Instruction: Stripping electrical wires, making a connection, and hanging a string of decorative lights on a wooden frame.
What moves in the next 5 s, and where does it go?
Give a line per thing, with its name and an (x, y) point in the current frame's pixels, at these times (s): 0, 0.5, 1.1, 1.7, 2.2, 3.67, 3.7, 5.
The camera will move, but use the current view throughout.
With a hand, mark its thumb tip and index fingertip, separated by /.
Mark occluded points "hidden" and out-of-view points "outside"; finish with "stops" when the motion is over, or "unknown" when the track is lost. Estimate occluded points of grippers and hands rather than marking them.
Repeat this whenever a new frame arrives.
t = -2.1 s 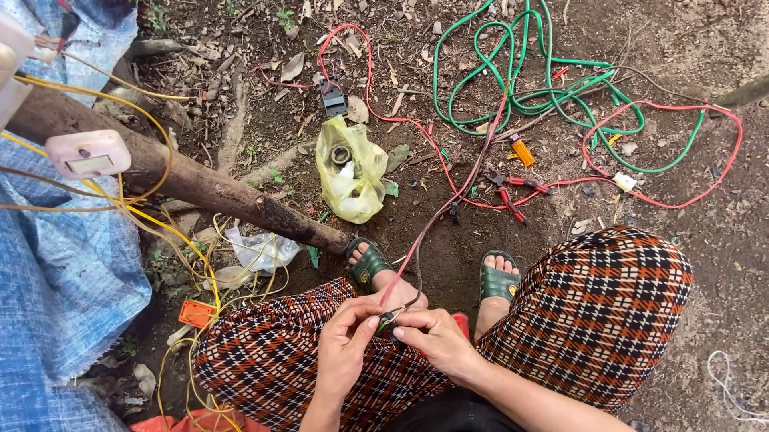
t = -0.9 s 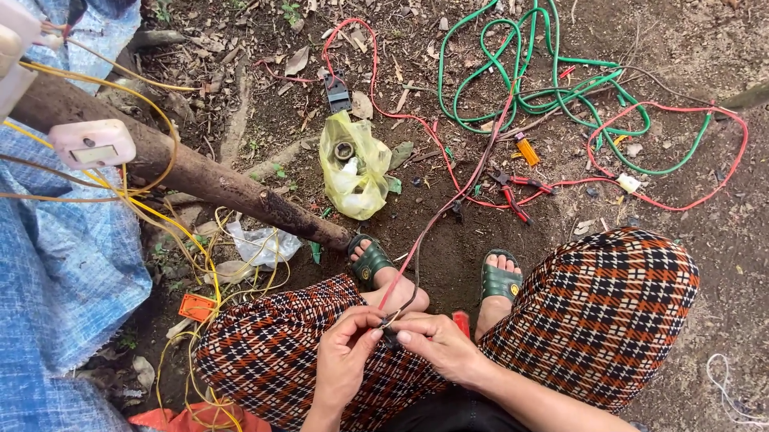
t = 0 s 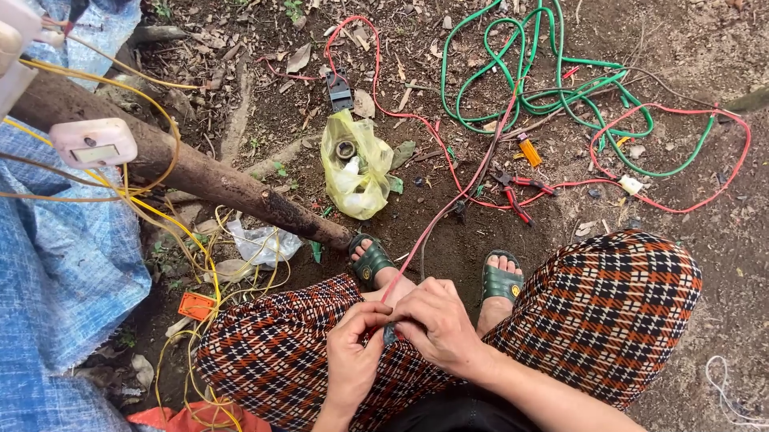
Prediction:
thin dark brown wire: (423, 252) (424, 244) (429, 244) (430, 243) (448, 235) (440, 236) stops
piece of black electrical tape: (389, 334) (393, 305) (402, 305) (397, 295) (408, 311) (414, 305) (414, 305) (411, 314)
left hand: (387, 327)/(392, 320) (396, 325)/(393, 317) (394, 317)/(391, 308) (388, 306)/(390, 306) (402, 314)/(405, 320) (412, 324)/(409, 319) (412, 324)/(409, 318) (403, 310)/(409, 318)
right hand: (394, 321)/(392, 320) (401, 317)/(417, 306) (408, 313)/(406, 307) (401, 318)/(401, 301) (412, 305)/(409, 310) (413, 312)/(418, 300) (413, 312)/(419, 299) (424, 312)/(414, 293)

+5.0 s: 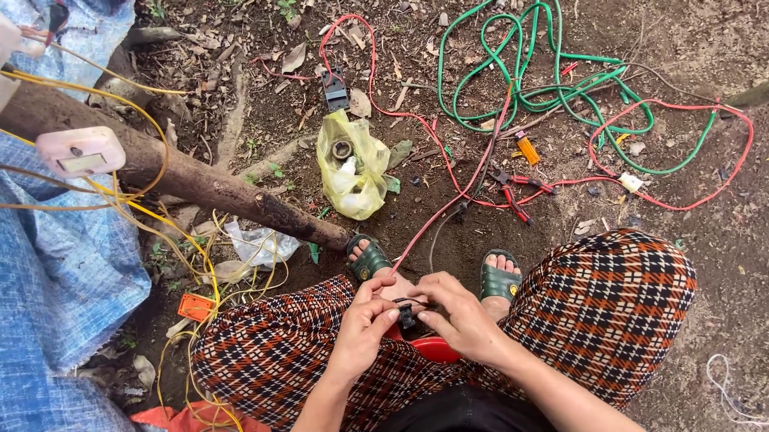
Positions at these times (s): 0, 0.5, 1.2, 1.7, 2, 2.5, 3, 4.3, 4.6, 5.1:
piece of black electrical tape: (406, 314) (405, 303) (412, 313) (413, 318) (415, 319) (417, 307) (417, 318) (416, 313) (427, 330) (422, 331)
left hand: (398, 311)/(405, 318) (407, 314)/(412, 311) (407, 323)/(409, 325) (411, 322)/(413, 321) (409, 317)/(400, 322) (404, 315)/(412, 306) (417, 326)/(418, 329) (417, 324)/(418, 319) (423, 333)/(423, 335) (417, 334)/(418, 336)
right hand: (419, 313)/(409, 294) (420, 313)/(412, 311) (418, 317)/(415, 291) (417, 323)/(419, 316) (422, 326)/(422, 316) (425, 322)/(424, 321) (421, 325)/(423, 327) (421, 319)/(424, 317) (429, 324)/(434, 322) (427, 327)/(425, 323)

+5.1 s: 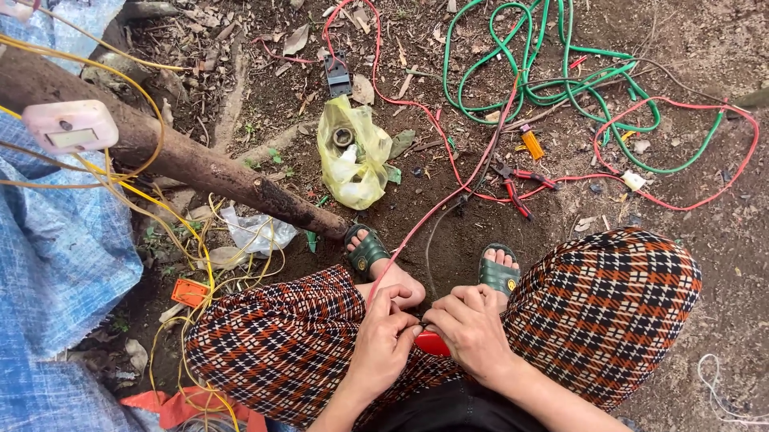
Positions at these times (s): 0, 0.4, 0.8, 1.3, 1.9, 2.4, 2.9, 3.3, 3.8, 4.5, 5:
pink two-core cable with red and green leads: (421, 223) (421, 223) (421, 223) (420, 223) (425, 222) (435, 217) (450, 226) (444, 223) (462, 211) (467, 265) (486, 258)
thin dark brown wire: (430, 238) (430, 238) (432, 238) (433, 237) (434, 232) (442, 229) (421, 221) (423, 221) (433, 215) (376, 216) (409, 209)
piece of black electrical tape: (423, 324) (422, 326) (421, 328) hidden hidden hidden (391, 290) (404, 297) hidden hidden hidden
left hand: (418, 327)/(419, 329) (413, 324)/(415, 326) (422, 335)/(422, 336) (424, 343)/(424, 345) (429, 344)/(422, 342) (427, 348)/(427, 338) (395, 303)/(402, 292) (414, 312)/(417, 300) (397, 313)/(406, 317) (265, 307)/(278, 310) (298, 282)/(288, 255)
right hand: (428, 320)/(426, 316) (426, 330)/(431, 327) (422, 328)/(427, 320) (420, 350)/(433, 347) (426, 353)/(439, 361) (432, 349)/(434, 351) (461, 255)/(451, 244) (427, 316)/(419, 292) (439, 282)/(426, 277) (462, 245)/(486, 237) (532, 187)/(509, 185)

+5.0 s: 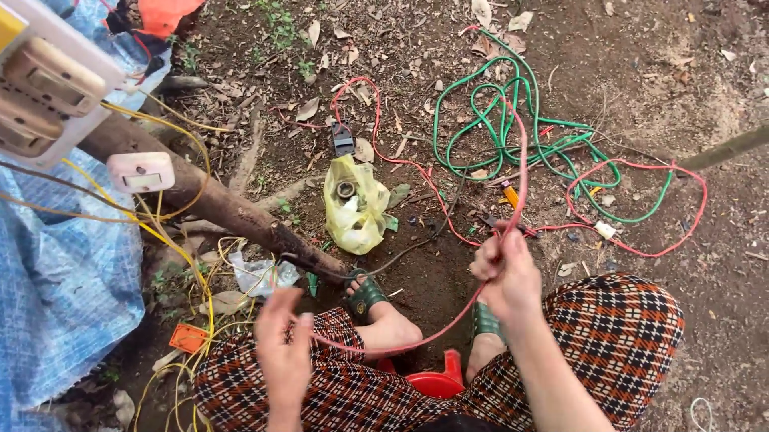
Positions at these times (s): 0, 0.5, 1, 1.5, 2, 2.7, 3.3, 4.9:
pink two-core cable with red and green leads: (477, 292) (331, 289) (379, 289) (370, 285) (371, 290) (366, 292) (377, 299) (417, 310)
left hand: (308, 317)/(300, 292) (368, 314)/(378, 301) (419, 342)/(430, 335) (430, 333)/(434, 319) (410, 337)/(417, 334) (413, 350)/(415, 363) (434, 380)/(431, 386) unknown
right hand: (511, 230)/(492, 229) (379, 346)/(374, 319) (453, 311)/(442, 308) (438, 314)/(432, 309) (441, 330)/(447, 327) (441, 336)/(439, 320) (464, 369)/(451, 367) (475, 426)/(495, 418)

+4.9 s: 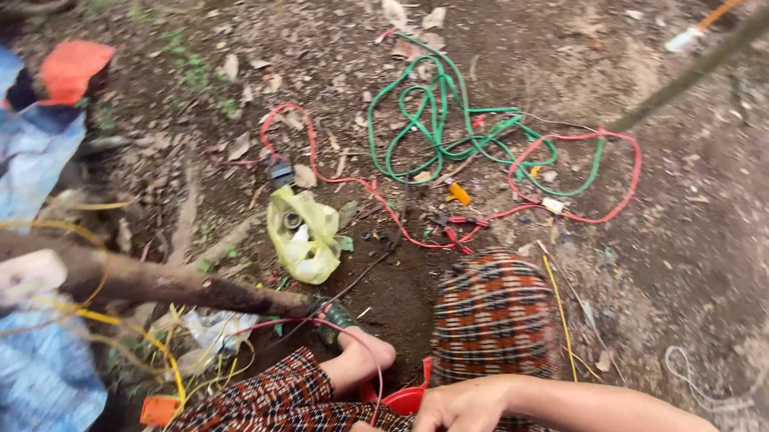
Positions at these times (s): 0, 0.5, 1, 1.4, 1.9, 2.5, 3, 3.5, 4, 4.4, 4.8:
pink two-core cable with red and green leads: (361, 342) (375, 336) (362, 333) (327, 339) (351, 361) (475, 245) (473, 256) (453, 265) (435, 283) (438, 276) (430, 275)
right hand: outside outside/(452, 421) (433, 397)/(409, 384) (397, 399)/(399, 391) (477, 385)/(456, 370) (486, 180)/(485, 183) (479, 187)/(476, 192) (451, 202)/(453, 206) (435, 223)/(434, 222) (443, 227)/(443, 226) (439, 234)/(437, 231)

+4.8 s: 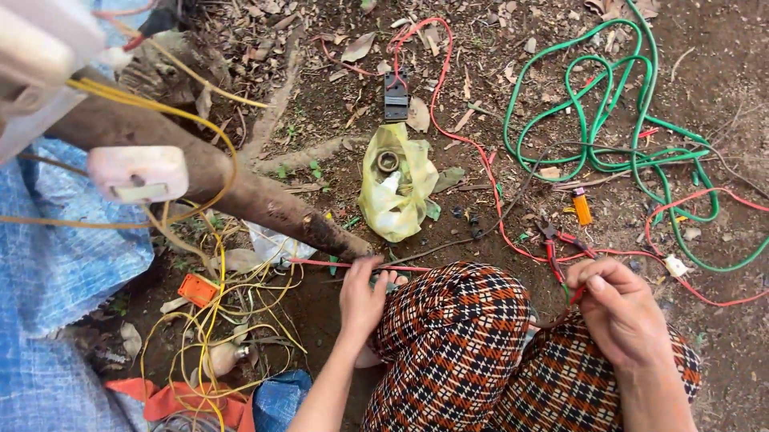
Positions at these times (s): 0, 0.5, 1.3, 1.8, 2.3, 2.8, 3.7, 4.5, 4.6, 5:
pink two-core cable with red and green leads: (553, 322) (562, 310) (567, 309) (561, 319) (548, 333) (529, 343) (388, 331) (366, 317) stops
dusty light bulb: (223, 358) (223, 358) (223, 358) (232, 343) (231, 351) (330, 391) (515, 348) (492, 358) (495, 358) (509, 357)
orange and blue tarp corner: (255, 406) (255, 406) outside outside outside outside hidden hidden hidden hidden
left hand: (384, 272)/(382, 259) (436, 240)/(431, 215) (297, 413)/(289, 416) (239, 353)/(240, 342) (223, 353)/(214, 345) (287, 380)/(326, 327) (523, 347)/(514, 293) (491, 336)/(496, 299) (494, 340)/(498, 305) (524, 364)/(510, 310)
right hand: (588, 283)/(584, 278) (608, 246)/(600, 250) (603, 249)/(603, 248) (593, 260)/(586, 256) (591, 270)/(584, 264) (577, 297)/(573, 290) (531, 324)/(525, 321) (509, 318)/(498, 298) (511, 317)/(504, 301) (507, 317)/(506, 313)

